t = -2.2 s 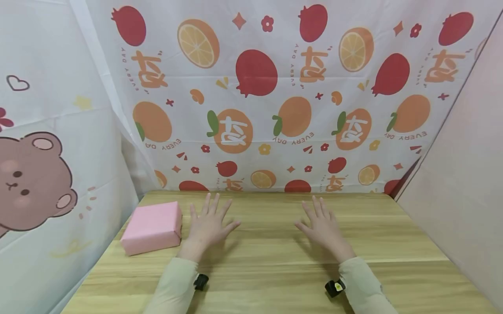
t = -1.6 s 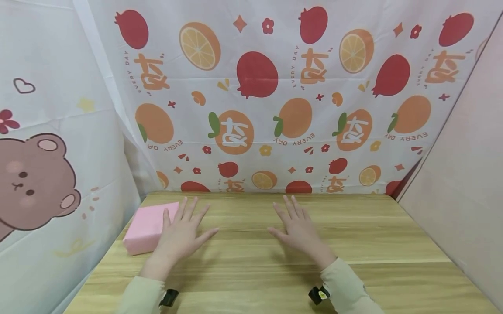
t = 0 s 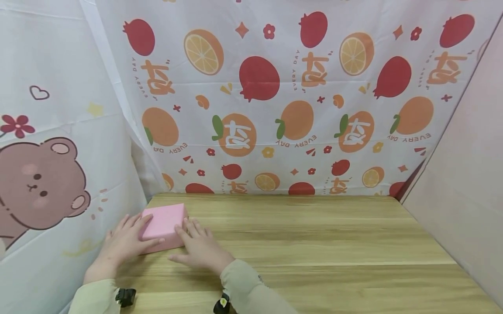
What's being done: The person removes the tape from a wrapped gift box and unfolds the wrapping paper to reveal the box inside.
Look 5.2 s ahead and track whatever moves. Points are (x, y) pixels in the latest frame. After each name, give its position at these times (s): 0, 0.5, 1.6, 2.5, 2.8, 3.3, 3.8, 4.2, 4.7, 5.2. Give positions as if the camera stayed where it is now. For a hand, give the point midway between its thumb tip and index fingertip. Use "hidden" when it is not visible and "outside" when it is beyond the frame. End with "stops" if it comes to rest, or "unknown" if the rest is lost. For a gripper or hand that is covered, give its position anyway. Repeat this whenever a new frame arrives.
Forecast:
pink wrapped gift box: (163, 227) (164, 227) (186, 229) (209, 229) (218, 230) (232, 232) (244, 233) (253, 232) (267, 231) (278, 231)
left hand: (143, 227) (142, 229) (165, 231) (187, 233) (195, 234) (210, 237) (221, 236) (231, 235) (245, 233) unknown

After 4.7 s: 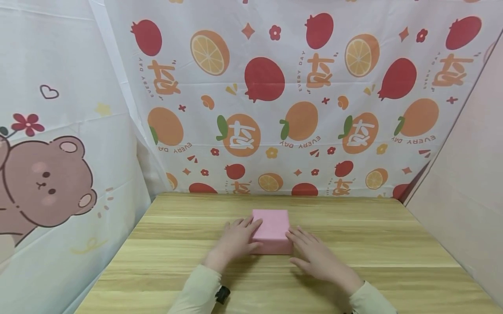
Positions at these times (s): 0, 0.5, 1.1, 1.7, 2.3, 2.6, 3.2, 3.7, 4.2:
pink wrapped gift box: (271, 231) (282, 231) (284, 230) (284, 230) (284, 230) (284, 230) (284, 229) (283, 223) (284, 219)
right hand: (276, 247) (287, 246) (288, 236) (289, 212) (289, 221) (287, 221) unknown

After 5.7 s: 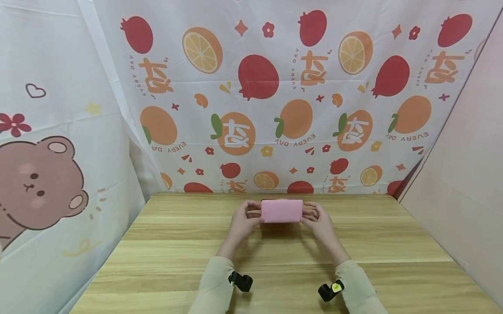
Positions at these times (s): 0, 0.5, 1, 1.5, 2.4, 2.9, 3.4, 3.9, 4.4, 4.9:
pink wrapped gift box: (281, 211) (281, 217) (281, 221) (280, 226) stops
left hand: (249, 213) (249, 215) (249, 224) (248, 233) (250, 221) stops
right hand: (290, 211) (288, 216) (288, 224) (288, 233) (286, 212) (279, 213) stops

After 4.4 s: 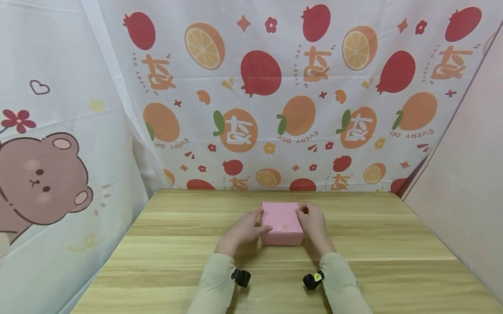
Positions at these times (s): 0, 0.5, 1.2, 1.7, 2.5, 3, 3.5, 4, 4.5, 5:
right hand: (284, 211) (284, 212) (292, 211) (296, 213) (305, 213) (304, 211) (293, 209) (287, 209) (284, 208) (289, 207)

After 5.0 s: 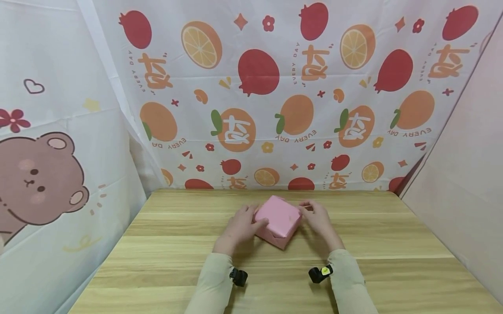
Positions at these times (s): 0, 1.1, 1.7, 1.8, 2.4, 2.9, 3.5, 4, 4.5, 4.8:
left hand: (250, 213) (252, 223) (251, 224) (251, 224) (255, 215) (254, 215) (255, 215) (254, 215) stops
right hand: (287, 206) (281, 209) (281, 214) (280, 214) (285, 214) (290, 214) stops

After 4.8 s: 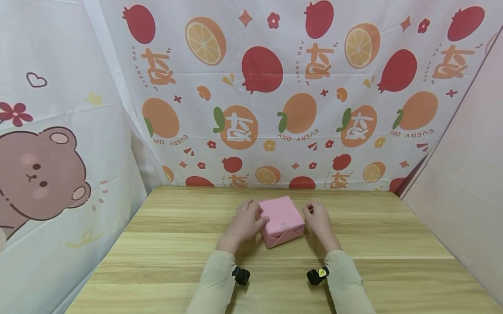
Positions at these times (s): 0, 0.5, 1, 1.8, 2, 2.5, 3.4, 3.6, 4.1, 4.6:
right hand: (292, 210) (292, 209) (288, 206) (280, 208) (281, 208) (281, 209) (286, 211) (288, 211) (292, 213) (294, 213)

